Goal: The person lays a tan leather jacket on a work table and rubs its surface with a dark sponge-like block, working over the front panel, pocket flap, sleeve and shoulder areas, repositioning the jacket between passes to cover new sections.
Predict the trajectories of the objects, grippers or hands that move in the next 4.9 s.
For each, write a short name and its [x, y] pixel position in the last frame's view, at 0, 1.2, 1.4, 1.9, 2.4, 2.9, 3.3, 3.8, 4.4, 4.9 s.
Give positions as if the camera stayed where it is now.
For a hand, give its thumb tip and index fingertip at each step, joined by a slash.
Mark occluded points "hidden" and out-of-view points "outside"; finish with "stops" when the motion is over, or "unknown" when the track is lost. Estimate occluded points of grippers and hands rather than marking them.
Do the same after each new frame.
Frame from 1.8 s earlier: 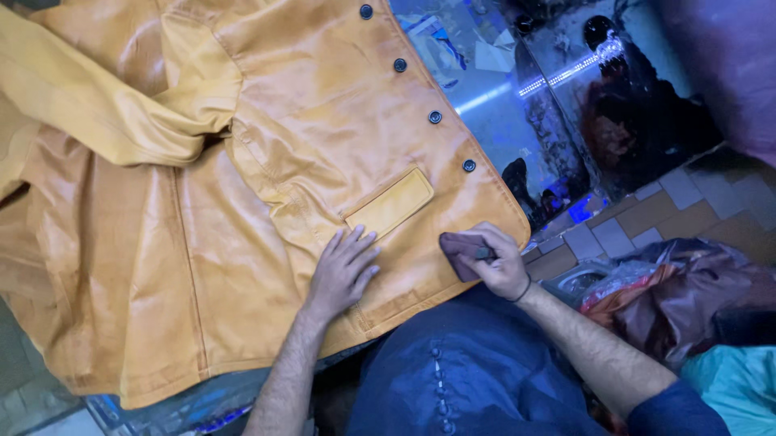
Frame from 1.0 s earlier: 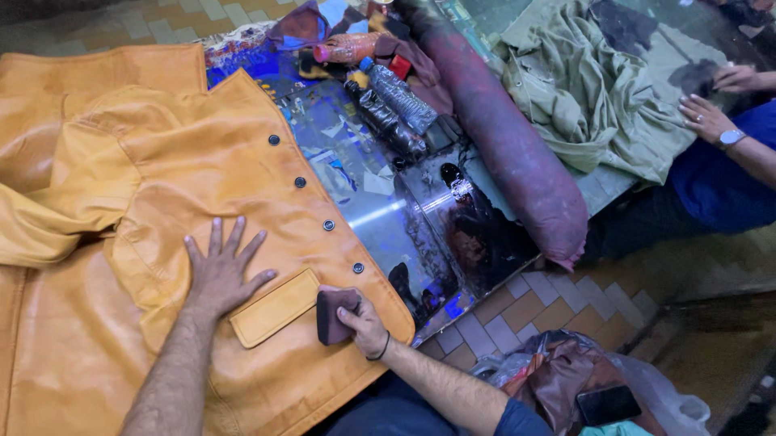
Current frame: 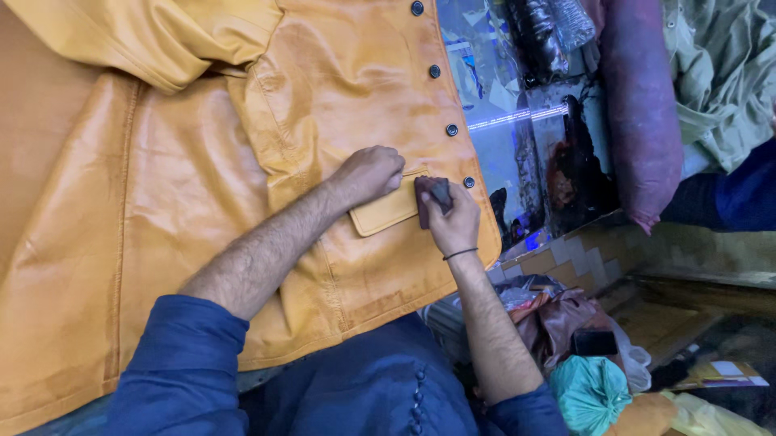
dark brown sponge block: [432, 199] [434, 185] [396, 197] [380, 207] [409, 195] [389, 205] [363, 212] [408, 218] [387, 210] [407, 218]
left hand: [398, 176]/[393, 175] [371, 176]/[383, 144] [373, 181]/[381, 143] [376, 181]/[387, 144] [369, 173]/[385, 146] [368, 181]/[382, 149] [366, 184]/[385, 148] [369, 179]/[370, 159] [323, 223]/[369, 220] [344, 221]/[386, 217]
right hand: [427, 196]/[434, 185] [424, 179]/[429, 179] [397, 189]/[405, 179] [381, 207]/[386, 198] [403, 191]/[409, 187] [383, 203]/[390, 193] [365, 208]/[370, 199] [425, 221]/[405, 209] [392, 213]/[392, 200] [417, 230]/[416, 210]

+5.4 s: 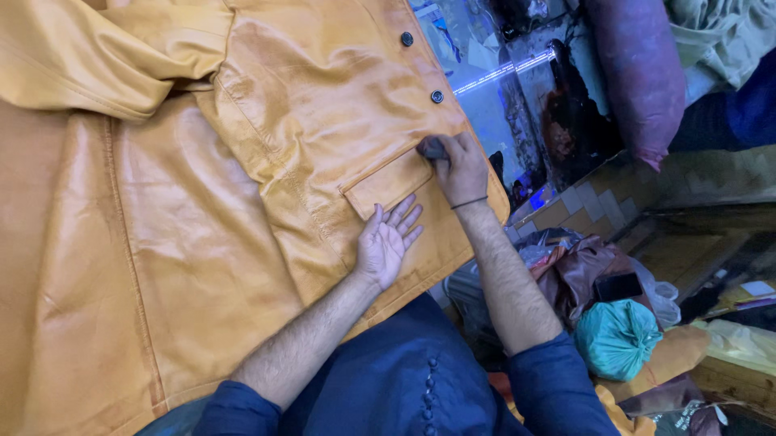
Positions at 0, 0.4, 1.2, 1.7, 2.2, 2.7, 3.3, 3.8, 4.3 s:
tan leather jacket: [206, 182] [206, 182] [206, 182] [194, 196] [125, 323] [111, 337] [185, 351] [180, 340] [171, 343]
dark brown sponge block: [433, 148] [419, 165] [496, 156] [508, 152] [495, 157] [496, 151] [449, 116] [48, 252] [86, 238]
left hand: [375, 205]/[408, 197] [379, 206]/[409, 195] [351, 251]/[296, 250] [300, 287]/[294, 277] [223, 363]/[191, 361] [222, 204]/[153, 237] [335, 257]/[329, 253] [381, 267]/[364, 249] [336, 359]/[293, 359]
right hand: [437, 160]/[436, 142] [430, 171]/[429, 152] [504, 151]/[505, 140] [513, 149]/[511, 138] [499, 152]/[496, 140] [500, 147]/[498, 135] [457, 107]/[447, 93] [3, 262]/outside [55, 238]/[38, 225]

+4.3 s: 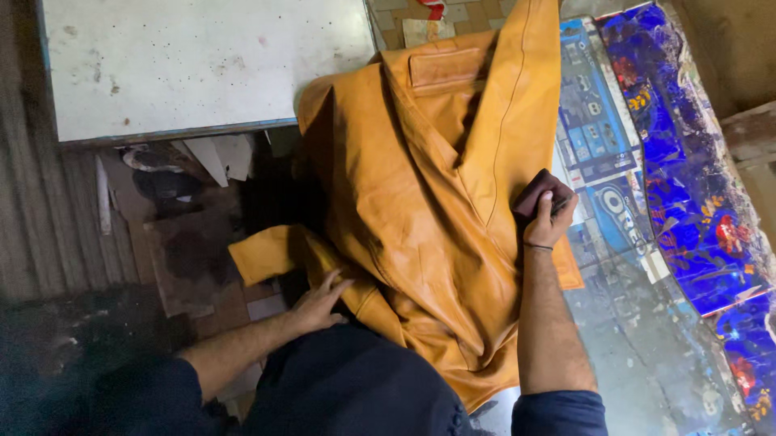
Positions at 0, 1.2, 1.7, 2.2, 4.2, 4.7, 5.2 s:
tan leather jacket: [430, 206] [550, 235] [701, 201] [561, 184] outside [596, 221] [586, 247]
dark brown sponge block: [542, 195] hidden outside outside outside outside outside
left hand: [351, 317]/[363, 279] [664, 43]/outside [677, 46]/[698, 30] [498, 108]/[513, 102] [768, 59]/outside [457, 230]/[465, 234] [530, 377]/[551, 390]

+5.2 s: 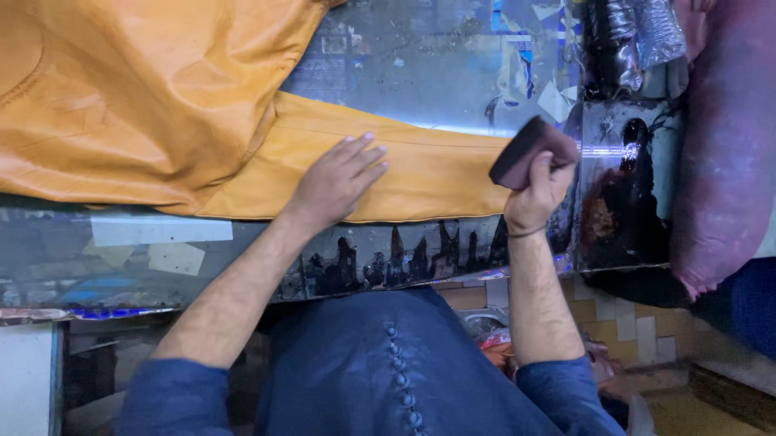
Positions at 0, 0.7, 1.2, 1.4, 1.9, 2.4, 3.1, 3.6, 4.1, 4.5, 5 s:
dark brown sponge block: [533, 154] [532, 152] [528, 149] [556, 145] [656, 234] [614, 224] [545, 228] [521, 230] [547, 225] [540, 226] [595, 234]
left hand: [365, 185]/[383, 167] [375, 202]/[379, 164] [342, 216]/[339, 169] [411, 215]/[424, 185] [501, 218]/[527, 199] [514, 211]/[530, 185] [521, 236]/[519, 223] [518, 242]/[522, 222] [523, 239]/[519, 229] [523, 245]/[513, 238] [526, 245]/[535, 236]
right hand: [554, 156]/[559, 139] [545, 149]/[544, 135] [544, 146]/[541, 131] [576, 150]/[557, 137] [668, 232]/[677, 219] [617, 224]/[639, 210] [544, 248]/[567, 226] [533, 247]/[544, 230] [563, 243]/[554, 223] [562, 244]/[550, 223] [619, 232]/[617, 216]

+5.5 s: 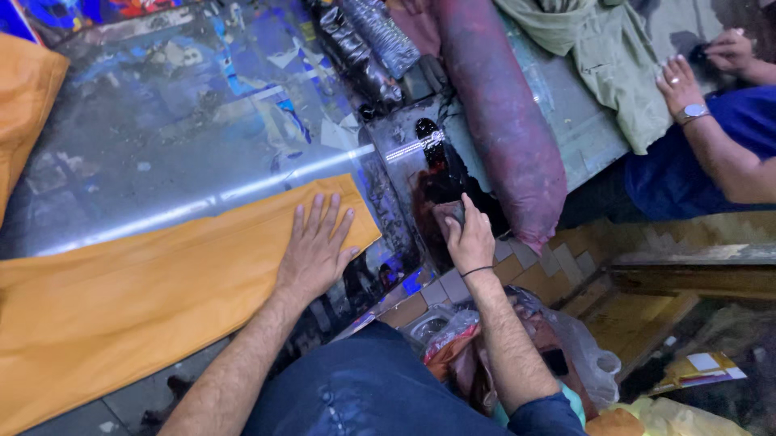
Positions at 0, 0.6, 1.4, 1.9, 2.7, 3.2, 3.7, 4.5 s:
dark brown sponge block: [450, 218] [457, 168] [451, 218] [465, 202] [445, 228] [433, 259] [418, 266] [489, 211]
left hand: [356, 252]/[349, 211] [360, 248]/[353, 208] [360, 248]/[354, 208] [360, 245]/[354, 206] [413, 250]/[422, 226] [425, 261]/[424, 247] [406, 267]/[420, 257] [341, 258]/[341, 219]
right hand: [446, 221]/[460, 196] [458, 169]/[468, 156] [469, 214]/[464, 199] [466, 203]/[477, 181] [440, 238]/[457, 205] [420, 280]/[437, 231] [419, 275]/[422, 242] [484, 216]/[490, 202]

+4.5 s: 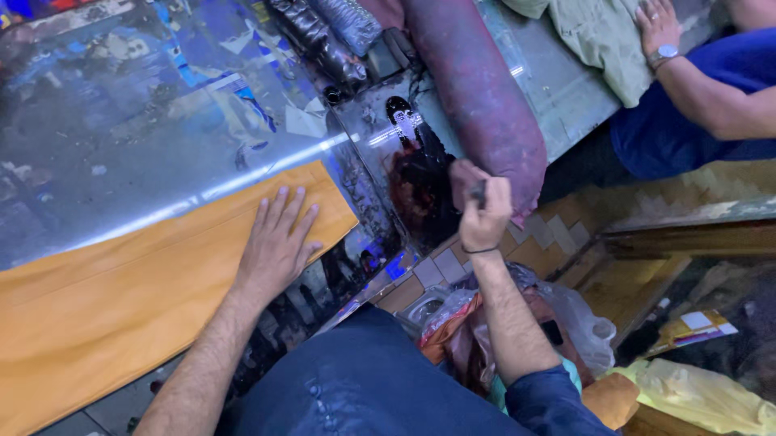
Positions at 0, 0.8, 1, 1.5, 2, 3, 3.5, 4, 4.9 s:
tan leather jacket: [109, 315] [109, 315] [109, 315] [109, 315] [109, 315] [109, 315] [109, 315] [109, 315] outside
dark brown sponge block: [468, 185] [413, 182] [429, 181] [452, 175] [358, 197] [386, 213] [351, 217] [391, 189] [368, 114]
left hand: [320, 245]/[315, 206] [328, 245]/[326, 209] [325, 238]/[326, 206] [357, 224]/[331, 175] [358, 234]/[319, 167] [297, 283]/[276, 224] [211, 315]/[189, 270] [175, 373]/[164, 344] outside
right hand: [463, 191]/[468, 176] [436, 186]/[416, 177] [439, 189]/[428, 178] [446, 182]/[446, 171] [373, 191]/[356, 177] [387, 217]/[392, 204] [356, 216]/[363, 204] [397, 183]/[394, 170] [372, 108]/[369, 90]

